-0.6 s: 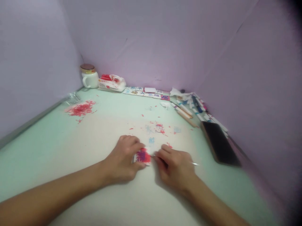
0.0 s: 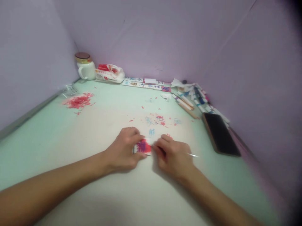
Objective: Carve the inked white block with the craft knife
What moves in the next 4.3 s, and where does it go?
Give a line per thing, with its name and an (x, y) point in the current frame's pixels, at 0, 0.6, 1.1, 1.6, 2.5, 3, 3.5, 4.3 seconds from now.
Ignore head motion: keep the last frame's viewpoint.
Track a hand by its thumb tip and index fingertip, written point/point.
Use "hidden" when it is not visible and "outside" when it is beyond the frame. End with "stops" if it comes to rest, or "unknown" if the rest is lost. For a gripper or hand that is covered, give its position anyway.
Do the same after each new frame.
metal craft knife: (171, 151) (171, 150) (171, 149) (170, 146) (171, 146) (168, 153) (173, 139) (167, 151)
left hand: (146, 152)/(145, 144) (145, 152)/(145, 144) (146, 152)/(146, 143) (145, 152)/(147, 144) (146, 154)/(147, 143) (146, 155)/(147, 142) (141, 147)/(148, 134) (144, 155)/(146, 144)
right hand: (158, 147)/(158, 152) (158, 148)/(158, 152) (158, 147)/(159, 152) (159, 148)/(160, 152) (161, 149)/(159, 153) (159, 154)/(161, 158) (166, 138)/(163, 138) (162, 150)/(153, 149)

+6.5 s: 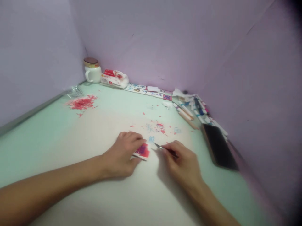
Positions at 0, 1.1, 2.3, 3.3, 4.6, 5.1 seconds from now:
metal craft knife: (170, 151) (167, 155) (166, 155) (165, 154) (166, 154) (166, 156)
left hand: (139, 158)/(147, 145) (143, 159)/(145, 149) (144, 159)/(142, 151) (144, 159)/(143, 152) (144, 158)/(144, 149) (145, 160)/(145, 149)
right hand: (165, 150)/(162, 151) (157, 152)/(157, 156) (158, 152)/(157, 157) (158, 151)/(158, 155) (164, 152)/(161, 154) (160, 153)/(159, 156)

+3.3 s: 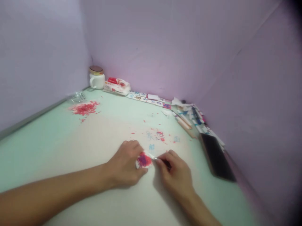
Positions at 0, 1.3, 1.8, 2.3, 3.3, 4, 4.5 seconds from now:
right hand: (159, 159)/(158, 163) (164, 160)/(161, 163) (161, 161)/(159, 164) (160, 161)/(158, 165) (161, 163)/(159, 167) (159, 164)/(159, 168) (159, 164)/(160, 170)

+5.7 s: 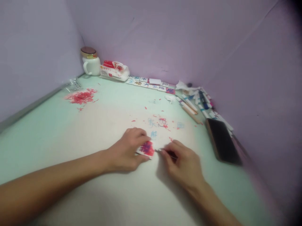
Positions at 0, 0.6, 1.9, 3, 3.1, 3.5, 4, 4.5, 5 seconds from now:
white block with red and purple ink: (146, 149) (146, 149) (146, 147) (155, 135) (153, 137) (149, 142) (142, 152) (149, 146) (149, 143)
metal craft knife: (171, 153) (170, 156) (175, 146) (171, 136) (169, 139) (160, 147) (154, 159) (158, 147) (160, 145)
left hand: (149, 157)/(152, 144) (149, 157)/(152, 145) (143, 152)/(150, 141) (141, 143)/(149, 142) (143, 143)/(150, 146) (146, 147)/(146, 151) (134, 157)/(139, 159) (142, 148)/(140, 156) (142, 151)/(142, 159)
right hand: (163, 150)/(165, 155) (163, 153)/(163, 157) (169, 142)/(167, 148) (154, 142)/(160, 145) (153, 143)/(160, 146) (148, 151)/(157, 156) (149, 163)/(144, 162) (144, 153)/(149, 154) (146, 152)/(153, 155)

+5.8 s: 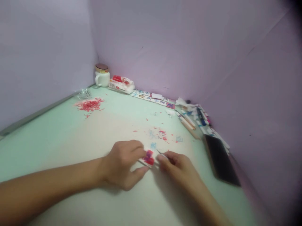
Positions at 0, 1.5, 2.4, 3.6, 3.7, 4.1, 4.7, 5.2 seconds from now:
white block with red and purple ink: (149, 158) (150, 162) (150, 164) (149, 164) (150, 164) (149, 164) (150, 163) (147, 158)
metal craft knife: (169, 159) (169, 164) (166, 169) (168, 172) (169, 172) (168, 167) (169, 167) (172, 160)
left hand: (144, 166)/(144, 164) (144, 171)/(149, 158) (145, 174)/(148, 160) (146, 173)/(148, 161) (146, 173)/(148, 161) (146, 173)/(148, 160) (145, 171)/(150, 158) (147, 168)/(146, 151)
right hand: (157, 156)/(161, 166) (163, 162)/(158, 160) (160, 165)/(157, 167) (165, 169)/(159, 173) (165, 169)/(158, 172) (167, 170)/(160, 172) (164, 168)/(163, 174) (167, 161)/(164, 162)

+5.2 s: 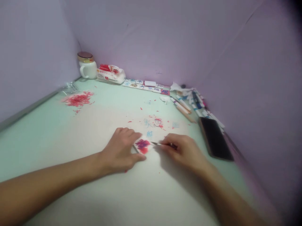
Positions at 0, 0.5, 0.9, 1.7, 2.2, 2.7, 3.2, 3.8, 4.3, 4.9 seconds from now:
metal craft knife: (168, 145) (168, 148) (164, 146) (164, 148) (164, 148) (164, 148) (166, 148) (166, 148) (172, 147) (174, 142)
left hand: (144, 156)/(142, 140) (141, 154)/(148, 140) (141, 151)/(145, 140) (143, 150)/(146, 143) (141, 150)/(144, 146) (142, 151)/(146, 143) (143, 151)/(146, 143) (143, 152)/(146, 144) (139, 144)/(144, 126) (137, 144)/(142, 127)
right hand: (163, 146)/(160, 148) (162, 146)/(161, 149) (159, 144)/(157, 145) (158, 145)/(158, 148) (158, 145)/(157, 149) (158, 146)/(158, 149) (159, 146)/(159, 151) (159, 147)/(160, 150) (164, 143)/(165, 148) (169, 138)/(169, 141)

